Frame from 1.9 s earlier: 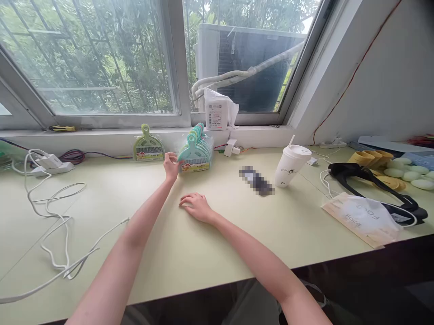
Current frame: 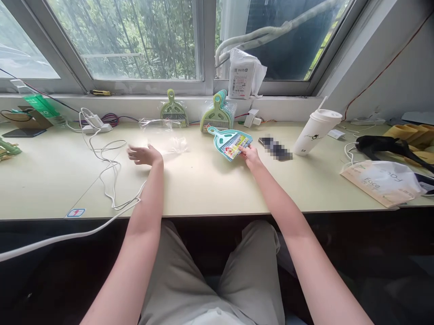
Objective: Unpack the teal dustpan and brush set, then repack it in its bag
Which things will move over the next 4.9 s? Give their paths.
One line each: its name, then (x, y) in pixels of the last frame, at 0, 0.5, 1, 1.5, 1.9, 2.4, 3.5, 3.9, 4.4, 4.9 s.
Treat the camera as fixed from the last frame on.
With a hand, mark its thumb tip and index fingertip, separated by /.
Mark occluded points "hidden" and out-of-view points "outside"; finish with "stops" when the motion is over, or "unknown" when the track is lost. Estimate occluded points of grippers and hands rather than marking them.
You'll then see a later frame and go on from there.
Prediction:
teal dustpan: (229, 144) (210, 148) (207, 146) (219, 145) (204, 153) (220, 160) (235, 165) (221, 149) (197, 140) (199, 142)
teal hand brush: (227, 140) (209, 146) (207, 144) (230, 145) (246, 159) (242, 159) (234, 162) (220, 147) (196, 137) (198, 140)
colorful label card: (237, 147) (228, 151) (252, 140) (252, 140) (252, 140) (252, 140) (252, 140) (252, 140) (223, 157) (221, 164)
left hand: (149, 143)/(143, 137) (206, 144)/(202, 143) (198, 138)/(200, 140) (211, 141)/(211, 135) (188, 144)/(188, 152) (205, 154)/(203, 161) unknown
right hand: (238, 147)/(242, 143) (226, 150)/(227, 151) (227, 143)/(224, 147) (228, 138)/(229, 142) (244, 151)/(248, 149) (237, 153)/(239, 152) (222, 159)/(223, 157) (231, 140)/(229, 137) (230, 155)/(229, 154) (228, 159)/(221, 159)

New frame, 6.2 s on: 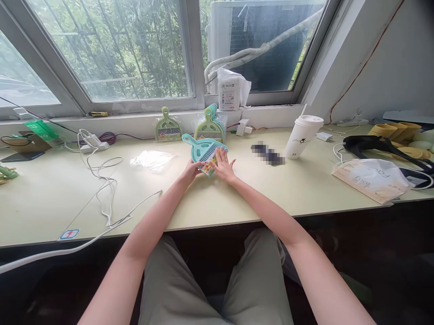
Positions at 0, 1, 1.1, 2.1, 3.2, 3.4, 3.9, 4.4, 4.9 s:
teal dustpan: (206, 153) (212, 156) (213, 156) (213, 163) (210, 147) stops
teal hand brush: (205, 150) (210, 155) (210, 155) (209, 162) (208, 144) stops
clear plastic bag: (152, 160) (183, 161) (186, 160) (184, 154) (185, 143) (182, 140) (187, 141) (197, 139) (199, 140)
colorful label card: (212, 164) (217, 160) (217, 160) (220, 162) (215, 156) (219, 154) (216, 156) (217, 154) (219, 154)
left hand: (205, 163)/(204, 155) (174, 163)/(180, 164) (178, 163)/(182, 163) (179, 158)/(181, 161) (201, 156)/(202, 145) (194, 154)/(190, 141) (194, 150)/(196, 146) (206, 157)/(209, 155) (207, 155)/(214, 155)
right hand: (211, 157)/(217, 146) (219, 160)/(220, 158) (220, 160)/(220, 158) (221, 161)/(220, 158) (217, 155)/(219, 152) stops

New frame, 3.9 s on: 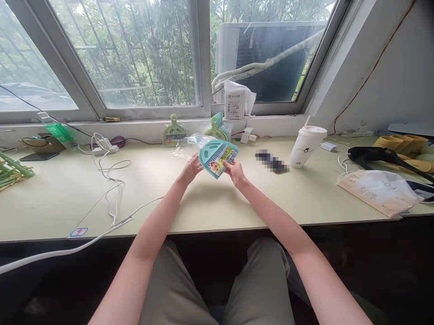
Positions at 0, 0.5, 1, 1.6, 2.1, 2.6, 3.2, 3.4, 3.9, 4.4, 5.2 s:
teal dustpan: (216, 155) (218, 152) (217, 153) (220, 152) (223, 150) (223, 151) (216, 152) (211, 155) (208, 157) (208, 160) (218, 153)
teal hand brush: (214, 153) (216, 150) (215, 150) (218, 149) (222, 147) (222, 148) (215, 149) (210, 151) (207, 155) (207, 157) (216, 151)
clear plastic bag: (195, 146) (205, 146) (207, 146) (211, 148) (216, 145) (215, 147) (211, 150) (207, 153) (203, 156) (204, 158) (216, 151)
left hand: (201, 156)/(202, 152) (213, 163)/(215, 161) (214, 161)/(219, 161) (219, 161)/(227, 166) (220, 163)/(215, 159) (214, 165)/(217, 163) (217, 166)/(226, 161) (219, 166)/(227, 156) (217, 166)/(225, 157) (214, 164)/(219, 153) (208, 153)/(189, 145)
right hand: (222, 160)/(223, 158) (222, 159)/(224, 158) (223, 158)/(225, 156) (226, 157)/(228, 156) (227, 158)/(229, 157) (225, 158)/(229, 159) (220, 161)/(223, 160) (216, 162)/(220, 161) (216, 164)/(219, 164) (215, 166)/(218, 164) (222, 158)/(224, 159)

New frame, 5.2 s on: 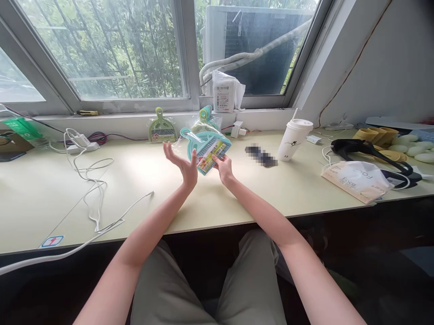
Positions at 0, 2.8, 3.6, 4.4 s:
teal dustpan: (206, 149) (194, 158) (197, 160) (202, 158)
teal hand brush: (204, 146) (193, 155) (196, 158) (201, 154)
clear plastic bag: (203, 146) (192, 157) (197, 160) (202, 158)
colorful label card: (212, 156) (196, 160) (199, 164) (205, 163)
left hand: (195, 149)/(175, 140) (183, 157)/(186, 155) (186, 160)/(189, 159) (194, 171)/(196, 160)
right hand: (210, 154)/(214, 154) (219, 166)/(211, 155) (214, 166)/(209, 161) (216, 159)/(221, 159)

